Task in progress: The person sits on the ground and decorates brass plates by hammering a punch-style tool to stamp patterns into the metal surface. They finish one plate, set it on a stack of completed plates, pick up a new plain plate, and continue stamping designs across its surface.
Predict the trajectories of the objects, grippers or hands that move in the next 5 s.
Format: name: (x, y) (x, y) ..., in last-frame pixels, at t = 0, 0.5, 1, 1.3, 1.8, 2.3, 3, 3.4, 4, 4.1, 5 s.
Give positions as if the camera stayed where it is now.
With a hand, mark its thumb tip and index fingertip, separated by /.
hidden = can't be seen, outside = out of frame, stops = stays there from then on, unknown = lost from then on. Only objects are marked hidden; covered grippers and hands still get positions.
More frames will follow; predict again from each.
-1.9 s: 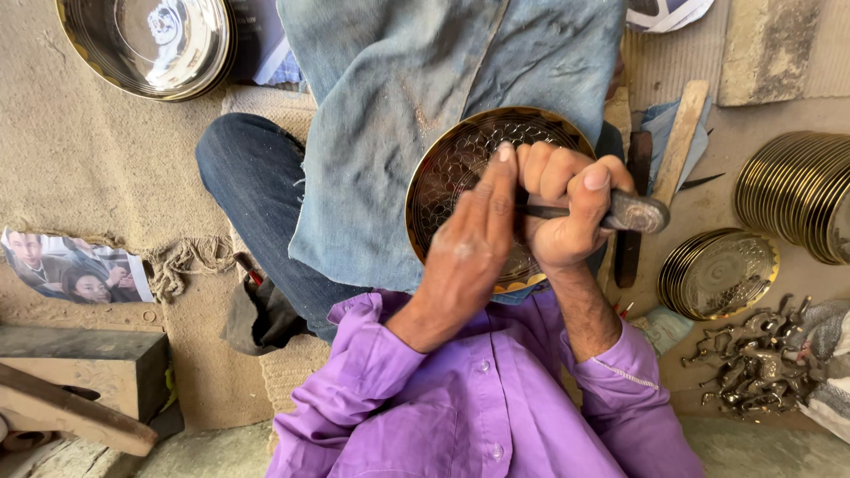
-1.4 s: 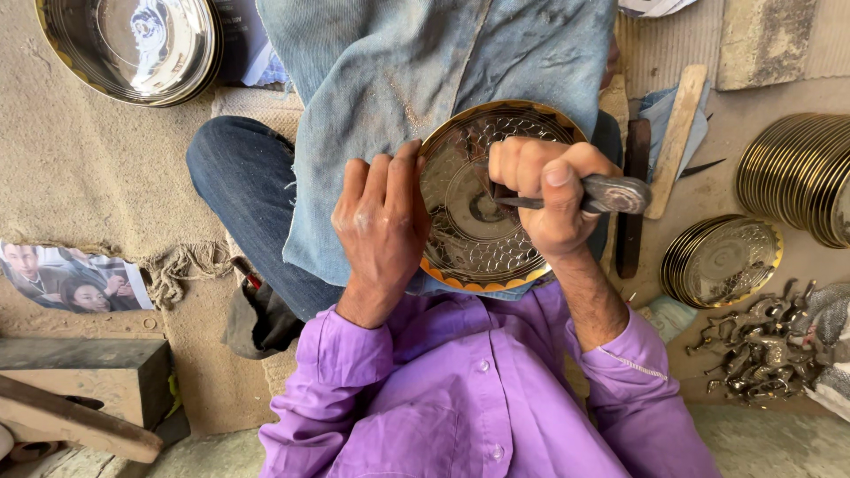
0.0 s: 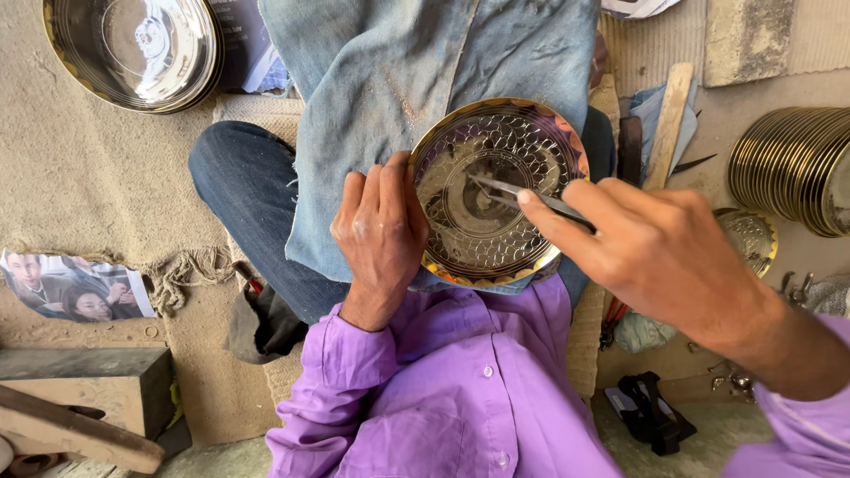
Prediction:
metal divider compass: (538, 200) (533, 193) (529, 185) (526, 181) (541, 200) (661, 207) (767, 285) outside (834, 269) (830, 258) (566, 188)
patterned brass plate: (497, 193) (485, 197) (485, 195) (490, 193) (495, 193) (497, 192) (785, 189) outside hidden hidden hidden
plain brass plate: (130, 37) (130, 37) (130, 37) (130, 37) (130, 37) (130, 37) (136, 28) (111, 59) (430, 182) (470, 191) (500, 163)
left hand: (407, 168)/(404, 154) (403, 168)/(400, 154) (403, 170)/(400, 156) (400, 171)/(399, 154) (403, 172)/(401, 156) (255, 147)/(277, 142) (139, 73)/(158, 95) (95, 101)/(110, 103) (329, 198)/(329, 206) (380, 186)/(358, 212) (531, 257)/(512, 193)
right hand: (589, 223)/(537, 197) (502, 194)/(501, 180) (525, 169)/(503, 151) (550, 201)/(524, 149) (533, 238)/(551, 171) (658, 207)/(638, 180) (789, 250)/(807, 245) outside (847, 238)/(842, 232) (844, 233)/(841, 224) (590, 231)/(568, 177)

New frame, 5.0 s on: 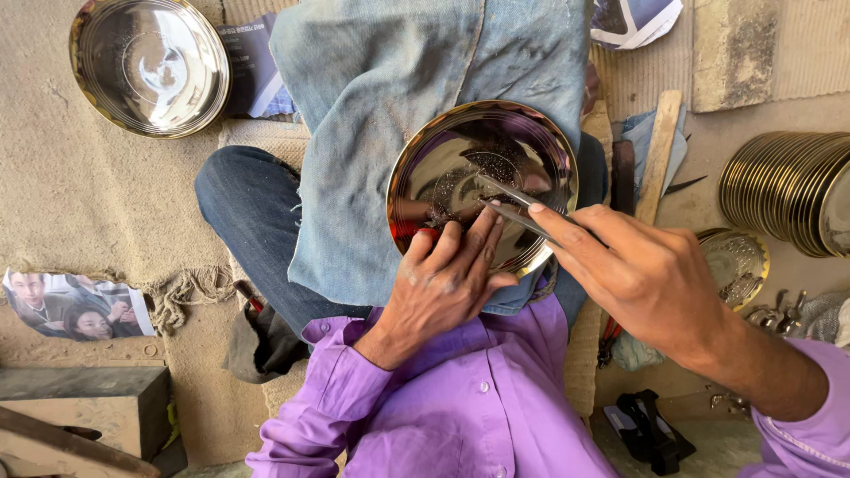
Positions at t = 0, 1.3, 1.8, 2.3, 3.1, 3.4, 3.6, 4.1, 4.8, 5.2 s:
metal divider compass: (538, 216) hidden (471, 169) (486, 213) (505, 206) (500, 213) (498, 212) (522, 246) (549, 251) (554, 261)
plain brass plate: (482, 193) (471, 199) (460, 204) (469, 213) (465, 213) (462, 227) (466, 224) (465, 244) (114, 219) (119, 214)
plain brass plate: (149, 64) (149, 64) (149, 64) (149, 64) (149, 64) (149, 64) (149, 64) (149, 64) (149, 64) (128, 61)
left hand: (512, 276)/(494, 218) (394, 163)/(381, 145) (386, 222)/(375, 241) (419, 152)/(408, 149) (391, 238)/(380, 263) (401, 177)/(379, 170) (416, 155)/(403, 154) (390, 288)/(393, 279) (143, 221)/(175, 214) (163, 90)/(183, 123)
right hand: (560, 254)/(539, 208) (494, 207)/(502, 195) (529, 192)/(505, 155) (549, 208)/(510, 164) (519, 247)/(518, 182) (516, 251)/(515, 187) (515, 253)/(518, 187) (519, 277)/(531, 221) (545, 274)/(568, 221) (542, 279)/(569, 227)

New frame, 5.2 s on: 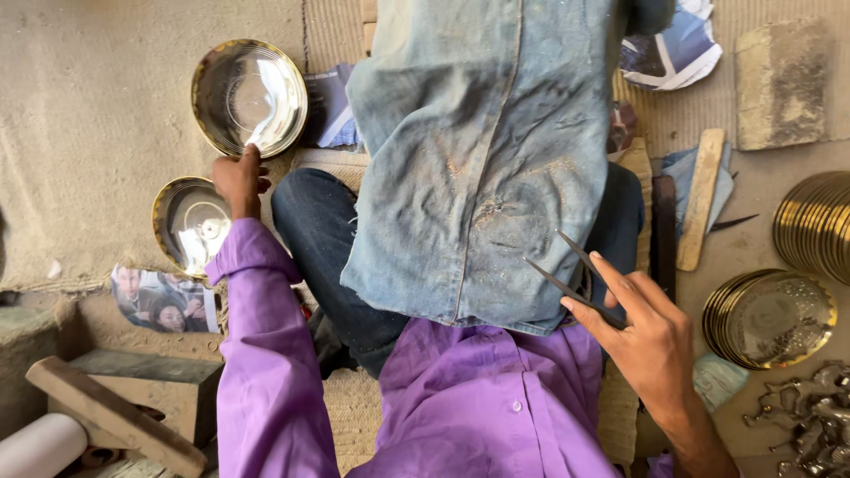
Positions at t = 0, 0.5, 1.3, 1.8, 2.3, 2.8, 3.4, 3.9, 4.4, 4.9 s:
metal divider compass: (584, 285) (626, 291) (585, 267) (553, 245) (551, 240) (549, 240) (547, 240) (543, 234) (528, 226) (513, 217)
plain brass plate: (248, 98) (221, 138) (521, 224) (505, 219) (503, 219) (504, 219) (503, 217) (501, 219) (490, 219) (481, 229)
left hand: (250, 126)/(261, 154) (211, 193)/(217, 194) (468, 235)/(466, 214) (527, 289)/(514, 247) (519, 281)/(506, 243) (523, 282)/(511, 244) (521, 281)/(510, 242) (513, 280)/(511, 244) (435, 182)/(427, 169) (430, 270)/(418, 287)
right hand: (573, 303)/(600, 253) (600, 309)/(638, 255) (595, 293)/(600, 247) (567, 277)/(553, 232) (568, 273)/(556, 229) (564, 275)/(548, 229) (563, 272)/(546, 229) (572, 248)/(531, 218) (510, 236)/(524, 221) (546, 222)/(509, 188)

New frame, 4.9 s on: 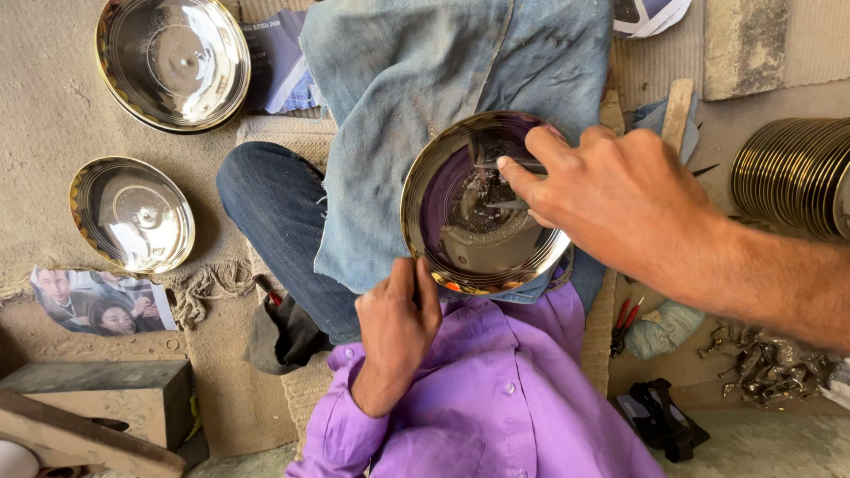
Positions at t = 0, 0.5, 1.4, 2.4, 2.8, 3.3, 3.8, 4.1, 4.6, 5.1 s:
metal divider compass: (518, 186) (521, 194) (525, 208) (633, 231) (606, 236) (593, 250) (620, 264) (636, 272) (599, 232) (577, 204)
plain brass plate: (487, 202) (498, 210) (493, 216) (293, 198) (154, 226) (145, 220) stops
plain brass plate: (173, 60) (173, 60) (173, 60) (173, 60) (173, 60) (192, 59) (163, 109) (372, 185) (541, 189) (524, 181)
left hand: (425, 250)/(414, 269) (426, 177)/(419, 182) (427, 262)/(411, 273) (285, 277)/(296, 289) (182, 250)/(189, 238) (206, 88)/(226, 131) (170, 166)/(179, 175) (285, 229)/(296, 231) (475, 216)/(479, 194) (539, 253)/(529, 209)
right hand: (555, 189)/(513, 153) (576, 204)/(548, 166) (549, 244)/(540, 183) (622, 253)/(645, 190) (599, 262)/(623, 205) (581, 271)/(607, 216) (597, 282)/(631, 226) (611, 294)/(651, 237) (609, 259)/(622, 215) (594, 237)/(581, 192)

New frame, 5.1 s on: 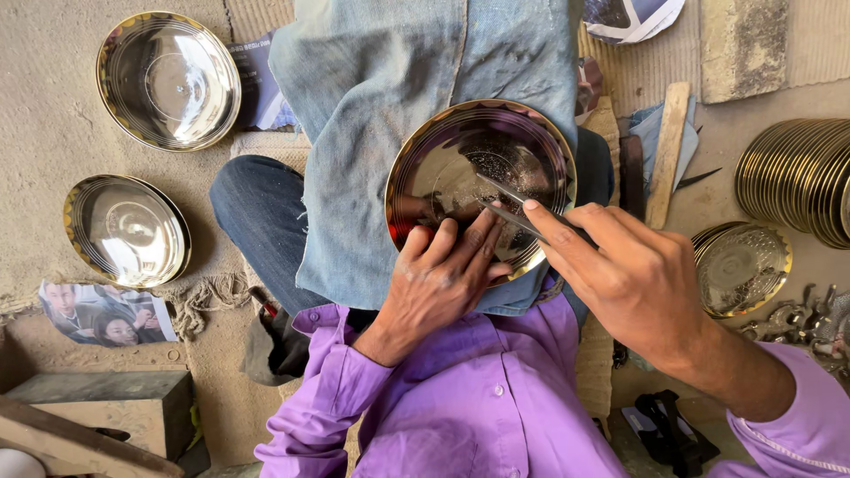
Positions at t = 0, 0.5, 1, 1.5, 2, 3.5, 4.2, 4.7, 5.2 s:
metal divider compass: (531, 216) (522, 212) (510, 205) (499, 198) (488, 192) (502, 210) (511, 213) (534, 257) (499, 251)
plain brass plate: (481, 193) (476, 191) (469, 195) (458, 201) (462, 211) (468, 229) (475, 230) (249, 227) (124, 252)
left hand: (505, 265)/(493, 220) (503, 262)/(489, 216) (421, 213)/(421, 184) (393, 182)/(379, 201) (411, 159)/(398, 157) (396, 203)/(386, 217) (401, 216)/(388, 229) (247, 287)/(255, 281) (153, 262)/(167, 252)
right hand: (551, 250)/(532, 204) (549, 246)/(521, 200) (519, 188)/(483, 173) (510, 178)/(502, 164) (546, 199)/(507, 155) (520, 247)/(516, 186) (519, 252)/(528, 191) (521, 274)/(547, 217) (476, 263)/(507, 218)

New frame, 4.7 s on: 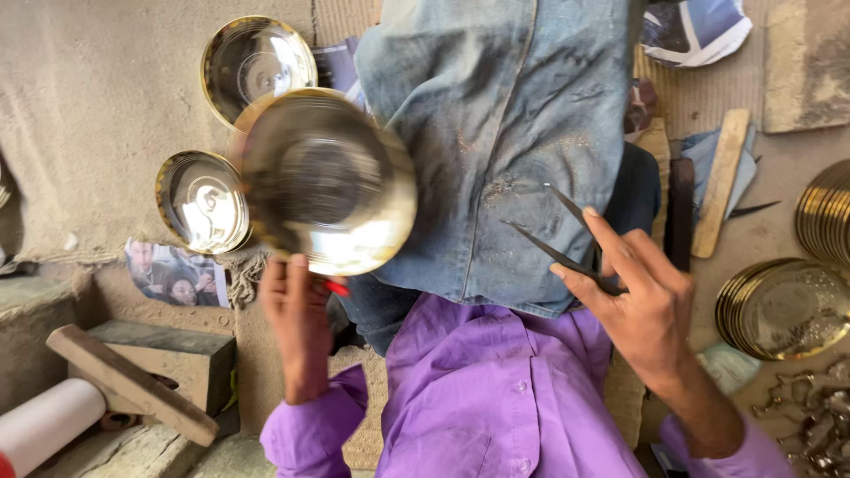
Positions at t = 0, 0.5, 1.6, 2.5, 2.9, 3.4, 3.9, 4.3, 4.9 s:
metal divider compass: (574, 248) (538, 247) (603, 235) (576, 217) (556, 195) (554, 193) stops
plain brass plate: (325, 182) (209, 210) (226, 177) stops
plain brass plate: (258, 66) (258, 66) (215, 116) (521, 177) (517, 175) stops
left hand: (303, 253)/(311, 250) (222, 231)/(234, 224) (211, 177)/(219, 176) (509, 241)/(516, 217) (533, 244)/(530, 202) stops
right hand: (559, 266)/(589, 209) (515, 257)/(549, 216) (578, 255)/(615, 209) (589, 246)/(589, 198) (577, 233)/(555, 182) (573, 233)/(551, 182) stops

